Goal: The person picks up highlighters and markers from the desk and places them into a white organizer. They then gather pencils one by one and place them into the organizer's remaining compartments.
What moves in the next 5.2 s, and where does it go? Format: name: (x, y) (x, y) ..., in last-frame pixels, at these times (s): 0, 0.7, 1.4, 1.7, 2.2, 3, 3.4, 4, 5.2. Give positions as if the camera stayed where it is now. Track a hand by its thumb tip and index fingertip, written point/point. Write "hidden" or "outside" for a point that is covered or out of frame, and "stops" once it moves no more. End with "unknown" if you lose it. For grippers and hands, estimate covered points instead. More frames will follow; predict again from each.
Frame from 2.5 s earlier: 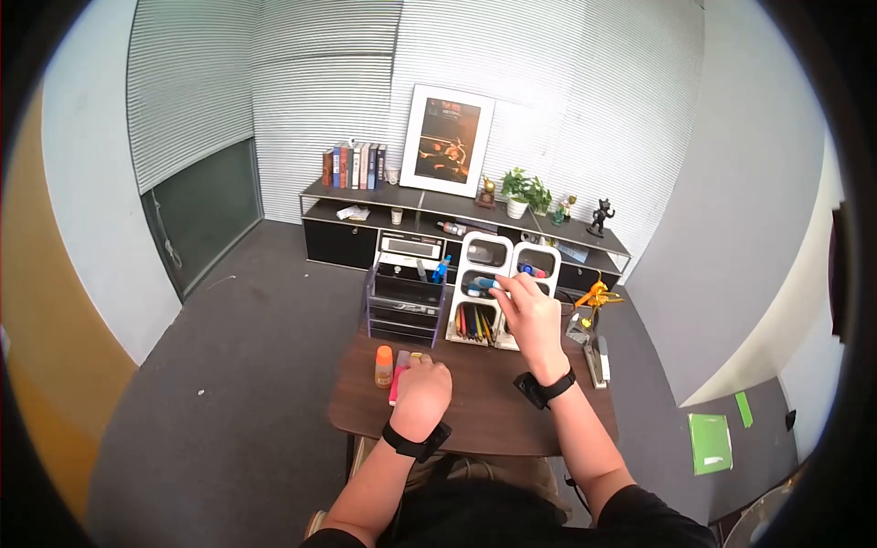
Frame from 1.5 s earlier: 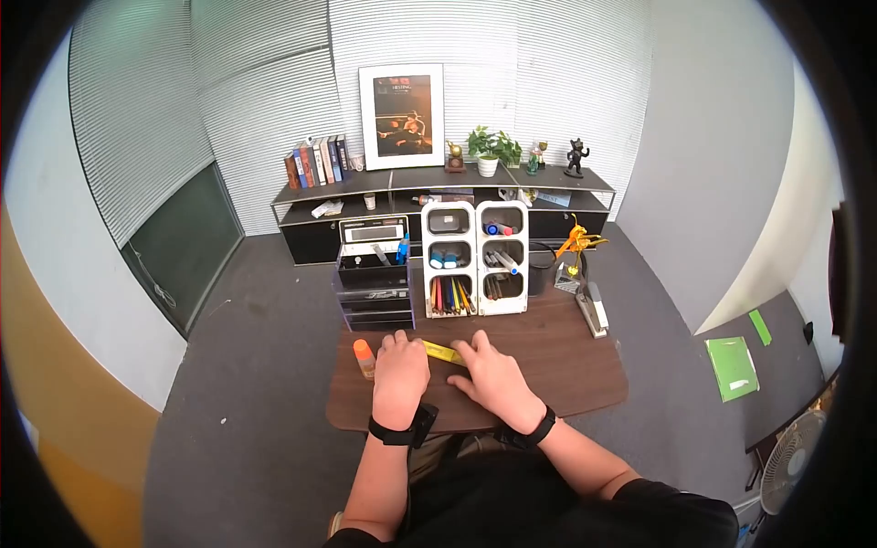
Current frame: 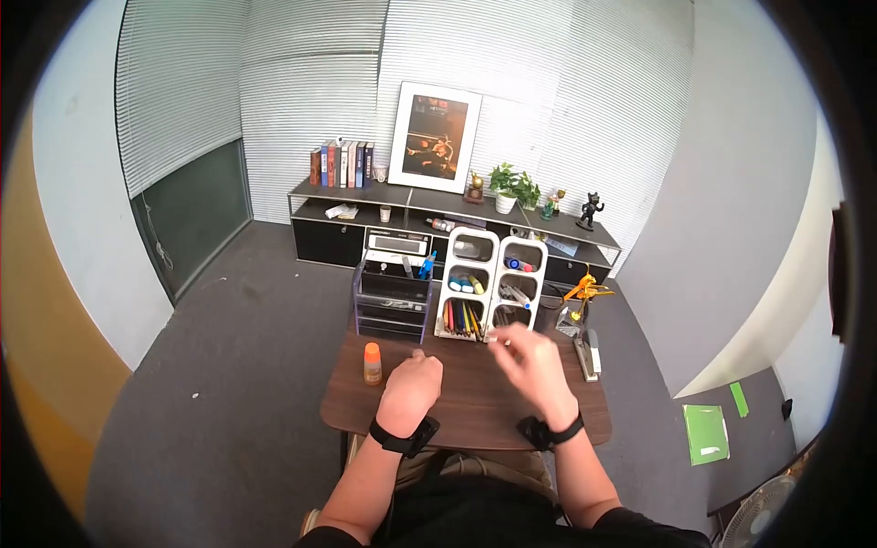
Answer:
pink highlighter: hidden (488, 355) (508, 311) (477, 281) (463, 278) stops
left hand: (421, 376)/(422, 378) (494, 363)/(501, 353) (466, 352)/(482, 350) (469, 360)/(477, 365) (467, 364)/(474, 370) (458, 369)/(464, 374) (459, 370)/(463, 375) (450, 376)/(453, 380) (443, 377)/(445, 378)
right hand: (494, 347)/(493, 336) (508, 350)/(504, 339) (530, 326)/(532, 303) (489, 295)/(486, 276) (502, 302)/(500, 293) (475, 313)/(468, 293) (478, 317)/(466, 297) (490, 351)/(489, 335) (486, 340)/(487, 328)

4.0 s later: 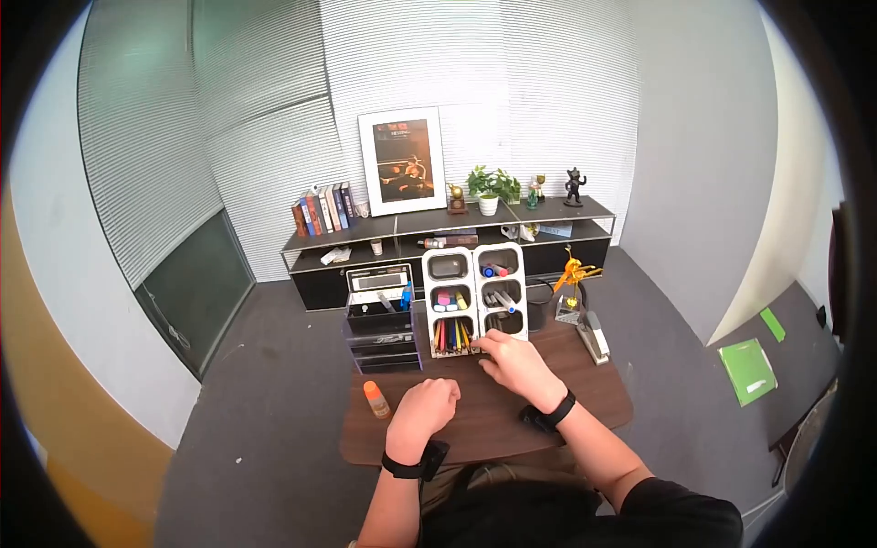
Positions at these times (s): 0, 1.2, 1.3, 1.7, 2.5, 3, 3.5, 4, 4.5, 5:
dark gray pencil: hidden (467, 339) (468, 339) (472, 310) (442, 276) (438, 274) (438, 274) (438, 274) (438, 274) hidden
black pencil: hidden hidden hidden hidden hidden hidden (482, 321) (463, 274) (442, 280) (435, 276)
left hand: (449, 395)/(455, 398) (445, 397)/(449, 397) (445, 398)/(449, 398) (447, 399)/(448, 401) (446, 400)/(448, 402) (445, 397)/(446, 399) (469, 370)/(466, 374) (445, 354)/(436, 372) stops
right hand: (483, 363)/(478, 348) (479, 353)/(476, 340) (477, 353)/(476, 342) (490, 304)/(493, 299) (464, 295)/(460, 282) (481, 354)/(475, 338) (476, 326)/(477, 319) (480, 279)/(482, 270) (454, 293)/(452, 282) (436, 284)/(440, 280)

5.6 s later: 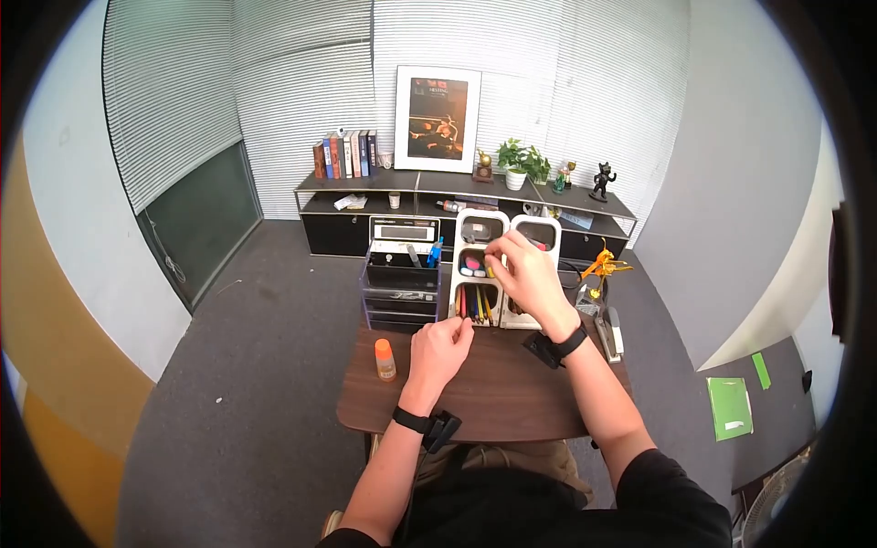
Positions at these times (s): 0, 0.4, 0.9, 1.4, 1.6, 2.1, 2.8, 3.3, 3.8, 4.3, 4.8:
dark brown pencil: hidden (492, 310) (516, 272) (496, 228) (482, 238) hidden hidden hidden hidden hidden hidden
orange-yellow pencil: hidden hidden hidden hidden hidden (496, 306) (492, 296) (509, 237) (495, 229) (476, 242) (479, 244)
right hand: (490, 258)/(494, 255) (494, 335)/(497, 308) (522, 268)/(525, 257) (500, 235)/(503, 225) (491, 245)/(492, 236) (498, 290)/(502, 283) (503, 282)/(501, 281) (525, 236)/(527, 230) (514, 236)/(519, 231) (493, 257)/(487, 240) (478, 320)/(484, 297)

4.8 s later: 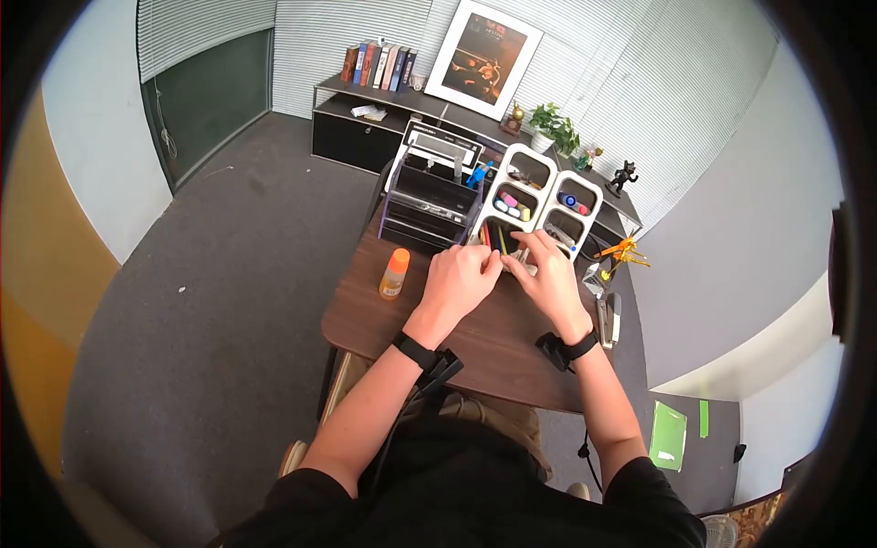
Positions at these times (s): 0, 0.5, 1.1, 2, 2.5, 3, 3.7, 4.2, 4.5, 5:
dark pencil: hidden (514, 257) (566, 209) (530, 178) hidden hidden hidden hidden hidden hidden
black pencil: hidden hidden hidden hidden (511, 245) (527, 236) (569, 192) (533, 179) hidden hidden
right hand: (505, 260)/(517, 239) (513, 265)/(517, 253) (588, 207)/(594, 197) (543, 198)/(545, 178) (515, 270)/(515, 249) (539, 233)/(542, 226) (592, 187)/(595, 181) (544, 195)/(546, 180) (542, 231)/(543, 212) (512, 257)/(512, 243)

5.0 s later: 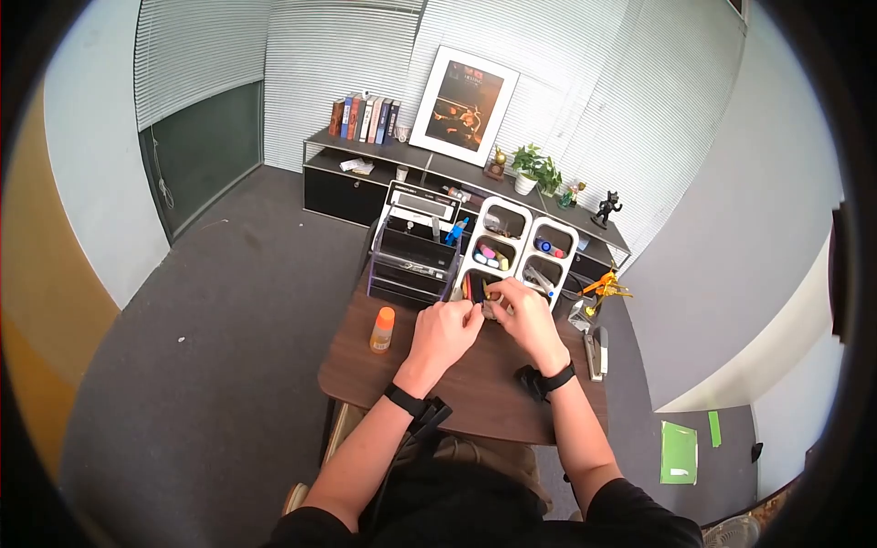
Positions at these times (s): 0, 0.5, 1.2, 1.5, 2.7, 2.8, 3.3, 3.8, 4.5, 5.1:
yellow pencil: (486, 290) (525, 259) (527, 232) (533, 237) (511, 233) (511, 232) (510, 232) (505, 227) hidden hidden
left hand: (479, 306)/(463, 323) (479, 306)/(465, 324) (492, 329)/(472, 338) (482, 373)/(464, 364) (490, 346)/(468, 354) (489, 345)/(467, 353) (487, 340)/(464, 348) stops
right hand: (492, 306)/(491, 293) (537, 266)/(544, 253) (545, 240)/(545, 229) (549, 248)/(550, 237) (522, 244)/(522, 230) (527, 245)/(527, 231) (512, 249)/(518, 237) (519, 245)/(526, 223) (411, 477)/(396, 469) (482, 477)/(476, 463)

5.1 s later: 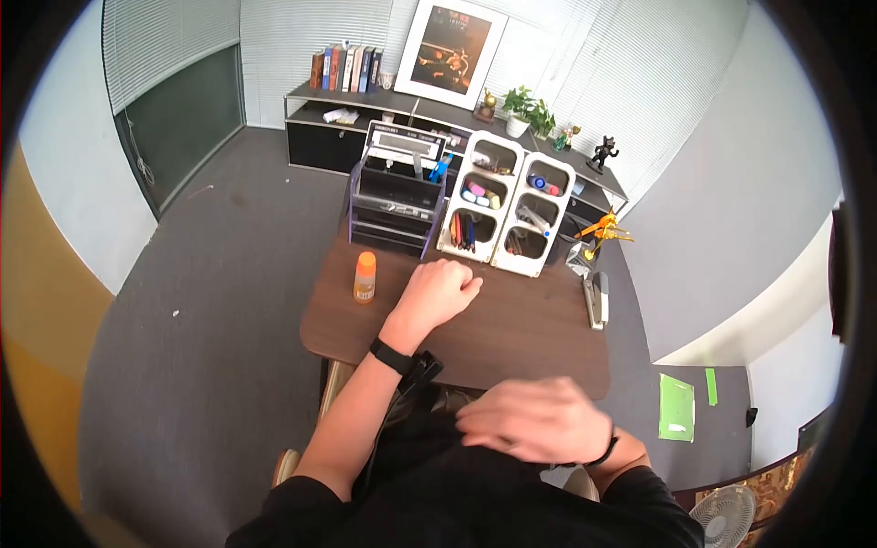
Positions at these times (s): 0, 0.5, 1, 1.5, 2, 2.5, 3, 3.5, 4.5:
gray pencil: hidden (518, 156) (500, 167) hidden hidden hidden hidden hidden hidden
right hand: (475, 442)/(467, 426) (520, 154)/(522, 143) (516, 171)/(515, 161) (521, 179)/(525, 175) (517, 179)/(521, 171) (526, 170)/(524, 162) (510, 216)/(509, 212) (515, 195)/(526, 176) (523, 162)/(523, 149)

